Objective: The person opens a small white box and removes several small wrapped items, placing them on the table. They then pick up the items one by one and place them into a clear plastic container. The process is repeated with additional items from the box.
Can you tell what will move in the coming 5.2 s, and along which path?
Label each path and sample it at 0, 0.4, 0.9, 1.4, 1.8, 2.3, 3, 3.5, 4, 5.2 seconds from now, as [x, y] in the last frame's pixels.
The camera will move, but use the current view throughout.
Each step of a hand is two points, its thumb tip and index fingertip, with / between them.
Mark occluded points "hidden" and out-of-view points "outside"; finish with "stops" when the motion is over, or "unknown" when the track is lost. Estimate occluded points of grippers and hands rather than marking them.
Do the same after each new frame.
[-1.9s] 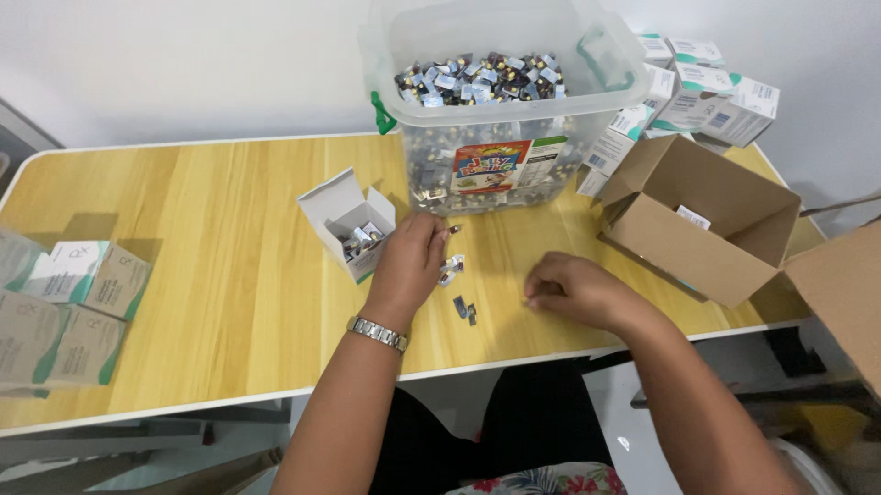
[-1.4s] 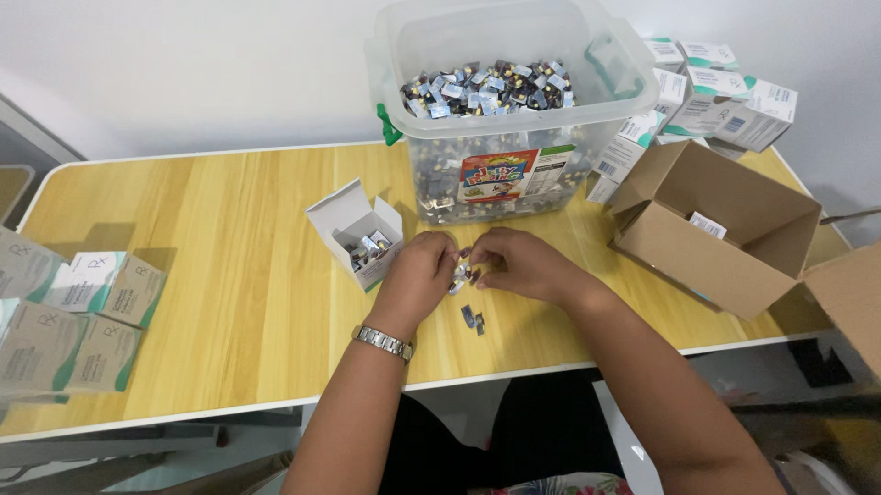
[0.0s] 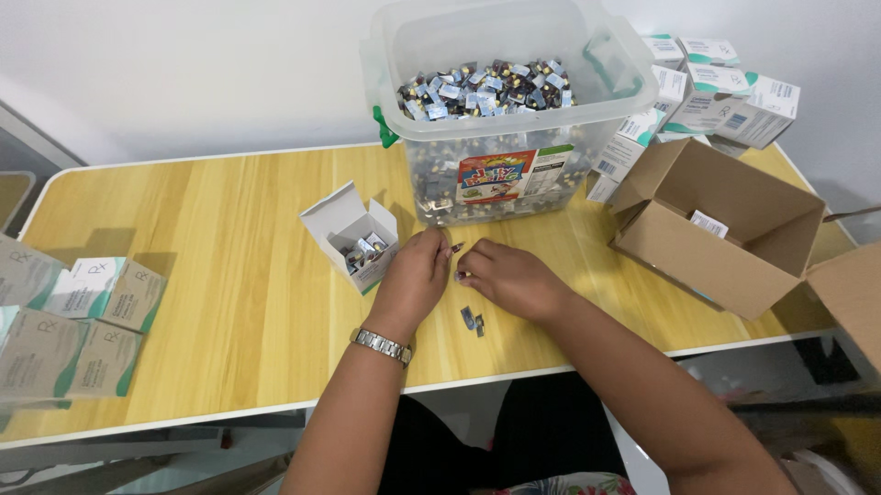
small bunch of blister-packed capsules: [465, 275] [483, 257] [523, 250] [515, 254] [503, 256] [489, 266] [445, 219] [358, 246] hidden hidden
pair of blister-packed capsules: [472, 320] [472, 320] [472, 320] [472, 320] [472, 320] [472, 320] [472, 320] [472, 320] [475, 326] [456, 266]
left hand: [447, 250]/[441, 249] [448, 248]/[441, 249] [448, 249]/[440, 251] [449, 250]/[441, 250] [461, 250]/[453, 246] [472, 265]/[482, 251] [462, 266]/[460, 254] [468, 268]/[470, 242] [487, 364]/[486, 313] [457, 271]/[470, 262]
right hand: [464, 285]/[466, 274] [478, 256]/[477, 247] [529, 218]/[505, 228] [486, 266]/[491, 258] [497, 233]/[488, 240] [496, 234]/[473, 248] [458, 182]/[437, 191] [382, 134]/[366, 175] [486, 48]/[493, 28] [494, 25]/[494, 31]

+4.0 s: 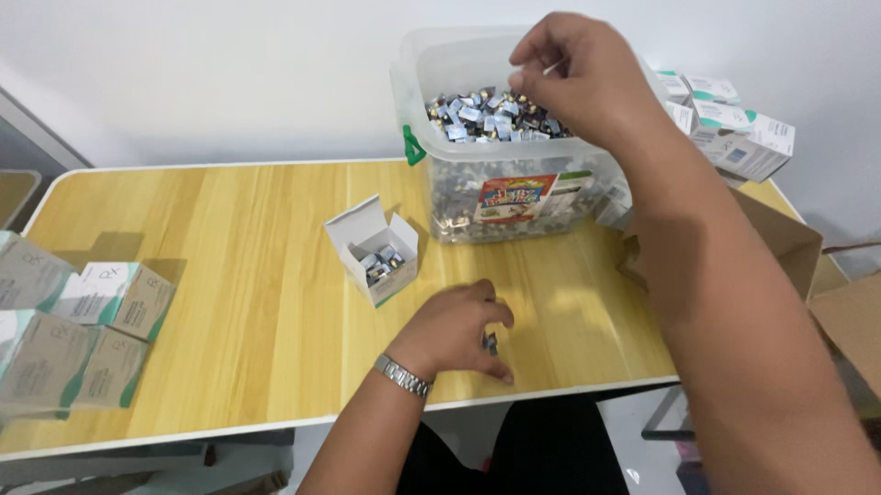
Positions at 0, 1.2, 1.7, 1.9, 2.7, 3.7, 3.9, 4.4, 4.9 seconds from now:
pair of blister-packed capsules: [490, 342] [470, 283] [456, 277] [459, 280] [458, 285] [460, 281] [391, 235] hidden hidden
small handful of blister-packed capsules: hidden [533, 82] [484, 269] [479, 264] [497, 276] [505, 262] [503, 262] [500, 259] [496, 263]
left hand: [504, 380]/[502, 330] [471, 288]/[484, 280] [451, 258]/[472, 255] [448, 252]/[474, 259] [455, 258]/[483, 258] [490, 295]/[487, 289] [415, 244]/[414, 237] [387, 242]/[395, 246] [465, 253]/[469, 241]
right hand: [516, 79]/[522, 61] [520, 58]/[519, 63] [476, 254]/[478, 256] [475, 253]/[473, 255] [496, 266]/[483, 262] [504, 250]/[493, 246] [501, 252]/[490, 248] [513, 234]/[487, 244] [509, 249]/[484, 243]

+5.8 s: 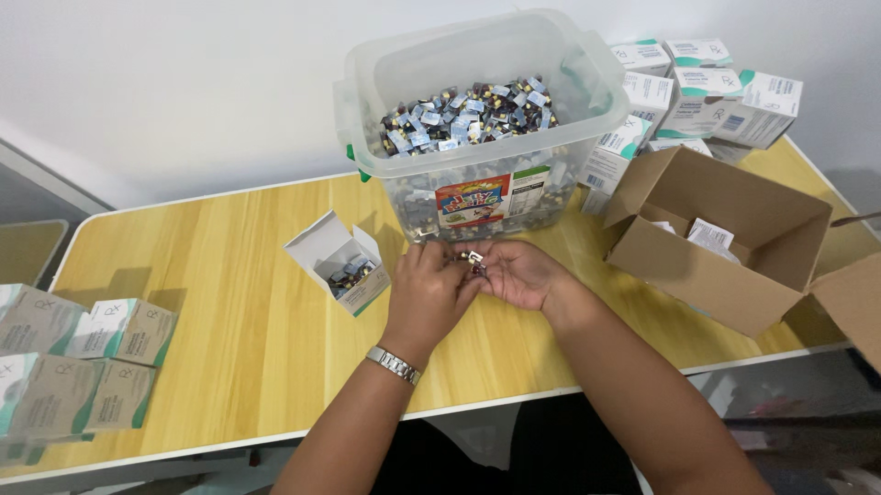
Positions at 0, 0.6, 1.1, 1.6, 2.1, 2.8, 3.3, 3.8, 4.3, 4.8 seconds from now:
small handful of blister-packed capsules: [471, 261] [473, 261] [457, 264] [352, 236] [335, 271] hidden hidden hidden hidden hidden
large handful of blister-packed capsules: hidden hidden hidden hidden hidden hidden [483, 134] [481, 117] [475, 290] [479, 317]
left hand: [478, 284]/[470, 270] [469, 295]/[465, 286] [440, 273]/[436, 261] [451, 270]/[446, 237] [448, 267]/[442, 245] [446, 275]/[444, 271] [444, 274]/[444, 270] [449, 277]/[447, 275] [448, 282]/[448, 274] [448, 287]/[454, 274]
right hand: [485, 258]/[454, 251] [488, 232]/[463, 239] [467, 240]/[443, 246] [372, 182]/[340, 216] [313, 195]/[304, 225] [457, 188]/[456, 178] [459, 142]/[463, 143] [450, 111]/[445, 121] [466, 307]/[467, 296] [475, 288]/[466, 281]

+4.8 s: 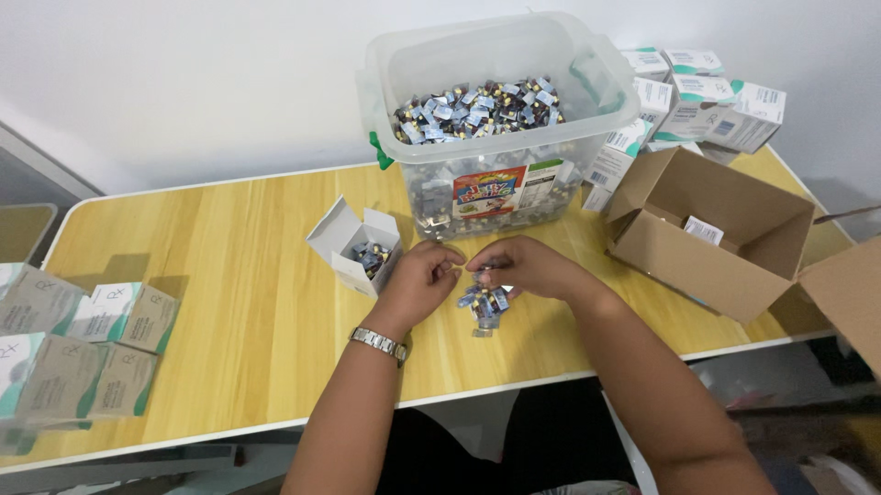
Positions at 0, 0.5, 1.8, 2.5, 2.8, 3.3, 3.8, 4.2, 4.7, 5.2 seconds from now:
few blister-packed capsules: [483, 269] [488, 258] [485, 261] [485, 263] [491, 249] [399, 242] [363, 251] hidden hidden hidden
left hand: [457, 274]/[462, 262] [465, 278]/[471, 266] [477, 282]/[472, 269] [481, 290]/[468, 275] [474, 285]/[462, 272] [470, 275]/[462, 244] [468, 274]/[461, 239] [454, 274]/[457, 263] [448, 265]/[456, 257] [452, 275]/[461, 262]
right hand: [483, 277]/[472, 270] [494, 251]/[479, 254] [498, 248]/[476, 254] [499, 245]/[476, 250] [508, 235]/[482, 239] [415, 225]/[391, 231] [365, 217]/[347, 217] [487, 273]/[460, 258] [487, 318]/[467, 291] [493, 283]/[495, 276]

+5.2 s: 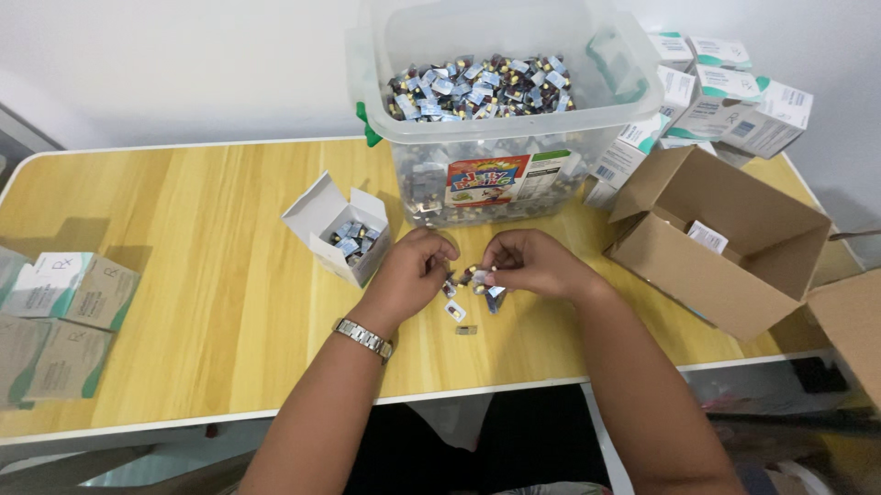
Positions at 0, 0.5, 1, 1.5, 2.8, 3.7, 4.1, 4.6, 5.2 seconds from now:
few blister-packed capsules: hidden [500, 253] [503, 253] [527, 255] [460, 263] [460, 265] [466, 265] [509, 234] [489, 241]
left hand: [442, 268]/[452, 256] [468, 277]/[469, 258] [464, 279]/[464, 259] [449, 263]/[454, 253] [451, 268]/[456, 261] [449, 263]/[455, 260] [442, 252]/[450, 236] [440, 257]/[448, 244] [444, 257]/[449, 249]
right hand: [484, 280]/[487, 272] [511, 243]/[486, 230] [515, 223]/[477, 232] [507, 228]/[498, 219] [465, 270]/[465, 253] [463, 275]/[465, 261] [468, 261]/[463, 257] [512, 221]/[503, 225] [514, 214]/[496, 222]

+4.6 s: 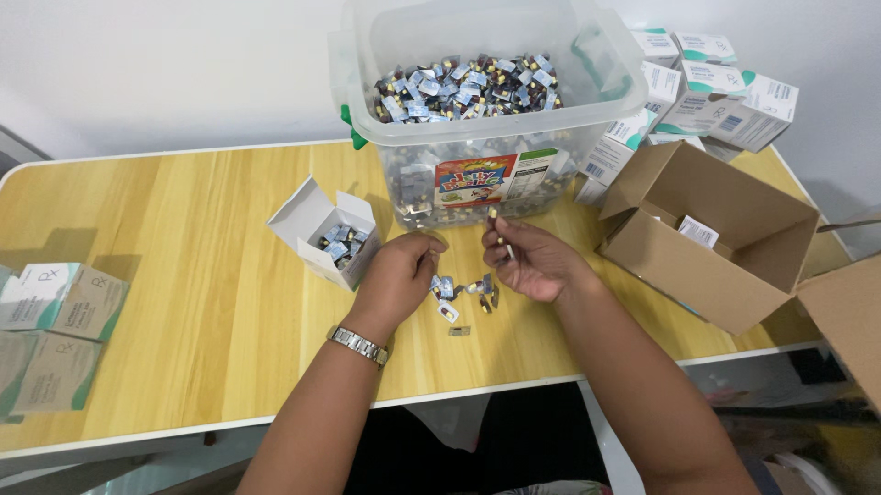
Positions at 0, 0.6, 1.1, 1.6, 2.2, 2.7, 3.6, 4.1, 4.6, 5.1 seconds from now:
few blister-packed capsules: [500, 234] [480, 241] [438, 250] [331, 225] hidden hidden hidden hidden hidden hidden
few blister-packed capsules: hidden hidden hidden hidden [435, 284] [436, 282] [444, 275] [445, 269] stops
left hand: [431, 258]/[439, 245] [435, 259]/[440, 250] [432, 267]/[437, 260] [440, 258]/[435, 237] [421, 302]/[435, 271] [422, 289]/[433, 276] [427, 280]/[430, 272] [436, 278]/[431, 273] [422, 279]/[435, 264] [432, 278]/[440, 262]
right hand: [503, 220]/[493, 225] [504, 213]/[486, 222] [445, 231]/[430, 238] [342, 229]/[325, 214] [473, 293]/[458, 262] [464, 292]/[453, 282] [462, 284]/[455, 275] [458, 277]/[458, 270] [459, 273]/[459, 264] [455, 267]/[457, 256]

